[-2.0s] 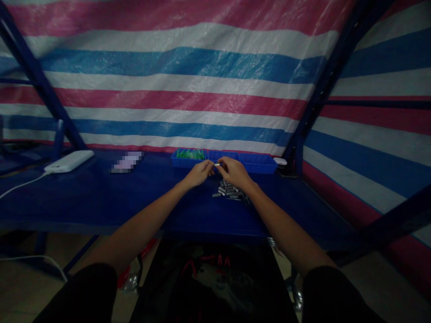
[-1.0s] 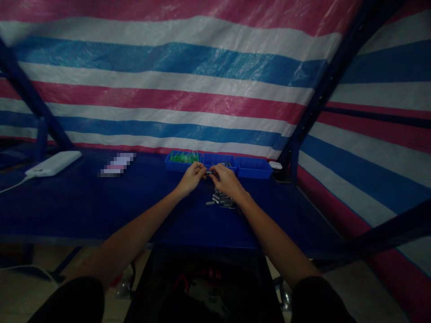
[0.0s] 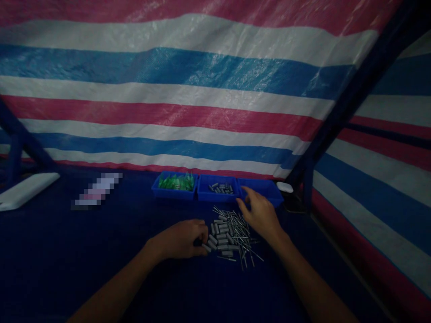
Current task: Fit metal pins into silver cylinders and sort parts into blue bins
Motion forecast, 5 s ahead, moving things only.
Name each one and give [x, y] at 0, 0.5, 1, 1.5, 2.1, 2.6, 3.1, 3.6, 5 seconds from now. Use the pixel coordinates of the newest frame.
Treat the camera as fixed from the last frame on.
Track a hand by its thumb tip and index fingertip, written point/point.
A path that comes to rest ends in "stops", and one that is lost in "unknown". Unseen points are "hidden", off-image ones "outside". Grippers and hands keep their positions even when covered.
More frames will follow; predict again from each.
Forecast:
silver metal cylinder: hidden hidden hidden [211, 238] [204, 217] hidden hidden hidden hidden
left hand: [204, 254]/[203, 245] [206, 213]/[206, 223] [208, 248]/[210, 241] [204, 242]/[206, 240] [203, 214]/[200, 211] [209, 246]/[211, 238] [198, 208]/[196, 203] [208, 233]/[216, 225] [203, 210]/[206, 215]
right hand: [239, 198]/[240, 187] [213, 221]/[209, 220] [230, 193]/[235, 181] [218, 217]/[216, 208] [205, 223]/[204, 219] [223, 192]/[227, 183] [202, 219]/[201, 212] [229, 189]/[228, 186] [210, 197]/[212, 194]

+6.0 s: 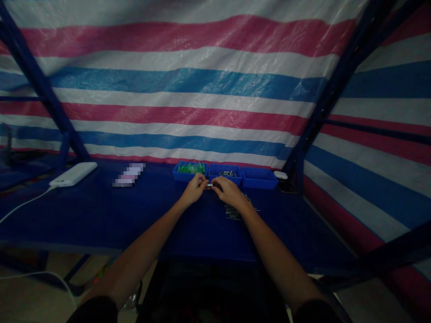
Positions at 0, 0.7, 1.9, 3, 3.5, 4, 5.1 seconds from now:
left hand: [208, 181]/[205, 182] [218, 194]/[227, 193] [214, 185]/[217, 182] [213, 193]/[216, 195] [214, 191]/[213, 193] [209, 184]/[212, 179] [215, 181]/[215, 186]
right hand: [213, 189]/[211, 187] [242, 187]/[240, 189] [222, 191]/[221, 192] [257, 169]/[257, 172] [261, 165]/[263, 164] [214, 190]/[211, 188] [220, 179]/[222, 186]

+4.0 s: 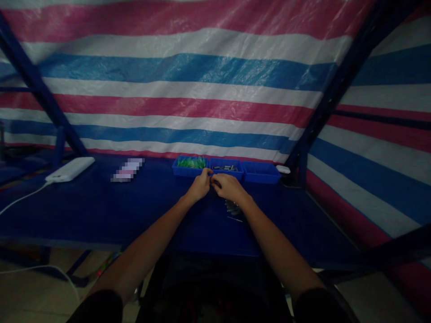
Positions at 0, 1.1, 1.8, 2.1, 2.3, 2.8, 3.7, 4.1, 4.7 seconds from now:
thin metal pin: hidden hidden [219, 180] [220, 179] [232, 170] hidden hidden hidden hidden
left hand: [210, 178]/[213, 174] [216, 176]/[216, 181] [216, 179]/[217, 184] [218, 176]/[218, 174] [216, 175]/[218, 178] [219, 184]/[219, 184] [220, 186]/[222, 186] [216, 186]/[218, 186] [215, 189]/[217, 190]
right hand: [216, 185]/[212, 183] [221, 173]/[223, 181] [226, 175]/[226, 174] [223, 181]/[222, 183] [235, 171]/[234, 172] [235, 173]/[234, 171] [254, 165]/[253, 166] [231, 172]/[231, 172] [225, 182]/[225, 181]

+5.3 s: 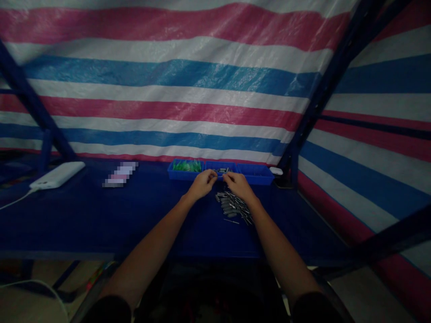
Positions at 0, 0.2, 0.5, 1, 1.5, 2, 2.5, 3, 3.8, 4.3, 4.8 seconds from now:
thin metal pin: hidden hidden hidden hidden [219, 182] [257, 168] hidden hidden hidden hidden hidden
left hand: [215, 178]/[216, 178] [216, 182]/[218, 180] [217, 193]/[221, 192] [212, 188]/[214, 191] [215, 178]/[215, 185] [216, 191]/[217, 191] [213, 178]/[217, 178] [217, 173]/[217, 181] [223, 196]/[225, 195] [225, 194]/[225, 195] [220, 190]/[224, 190]
right hand: [222, 176]/[224, 184] [232, 169]/[233, 177] [248, 167]/[250, 171] [219, 183]/[220, 181] [223, 182]/[222, 183] [265, 165]/[262, 170] [226, 175]/[226, 175] [223, 176]/[223, 182] [253, 167]/[252, 168] [235, 171]/[235, 170] [230, 173]/[228, 173]

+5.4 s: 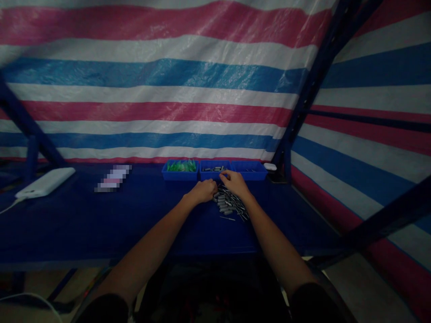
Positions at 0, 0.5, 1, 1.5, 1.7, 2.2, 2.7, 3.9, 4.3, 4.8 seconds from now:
left hand: [214, 190]/[215, 192] [209, 174]/[208, 173] [215, 186]/[218, 186] [213, 185]/[213, 187] [210, 179]/[210, 182] [216, 185]/[215, 189] [213, 181]/[214, 185] [212, 176]/[213, 182] [223, 189]/[225, 186] [221, 189]/[223, 185]
right hand: [221, 175]/[219, 176] [215, 179]/[215, 180] [244, 169]/[245, 167] [218, 180]/[218, 177] [217, 182]/[216, 180] [232, 164]/[232, 170] [222, 175]/[222, 178] [218, 179]/[218, 182] [249, 162]/[257, 162] [225, 178]/[228, 178]

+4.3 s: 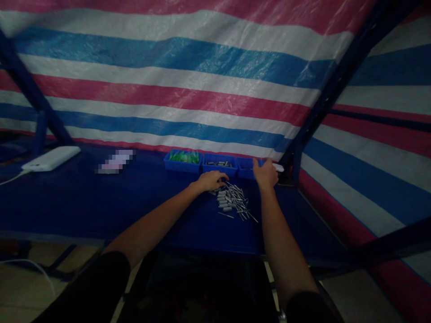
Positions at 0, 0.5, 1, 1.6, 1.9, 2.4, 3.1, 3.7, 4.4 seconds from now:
left hand: [224, 184]/[227, 181] [222, 184]/[224, 180] [216, 171]/[216, 177] [226, 188]/[227, 187] [219, 178]/[218, 181] [222, 180]/[220, 183] [222, 176]/[221, 174] [228, 171]/[226, 174] [225, 184]/[225, 185]
right hand: [255, 159]/[263, 160] [228, 173]/[230, 173] [227, 171]/[226, 172] [251, 163]/[256, 159] [225, 172]/[225, 171] [248, 160]/[251, 159] [232, 178]/[228, 177] [239, 168]/[236, 171] [237, 170]/[235, 168]

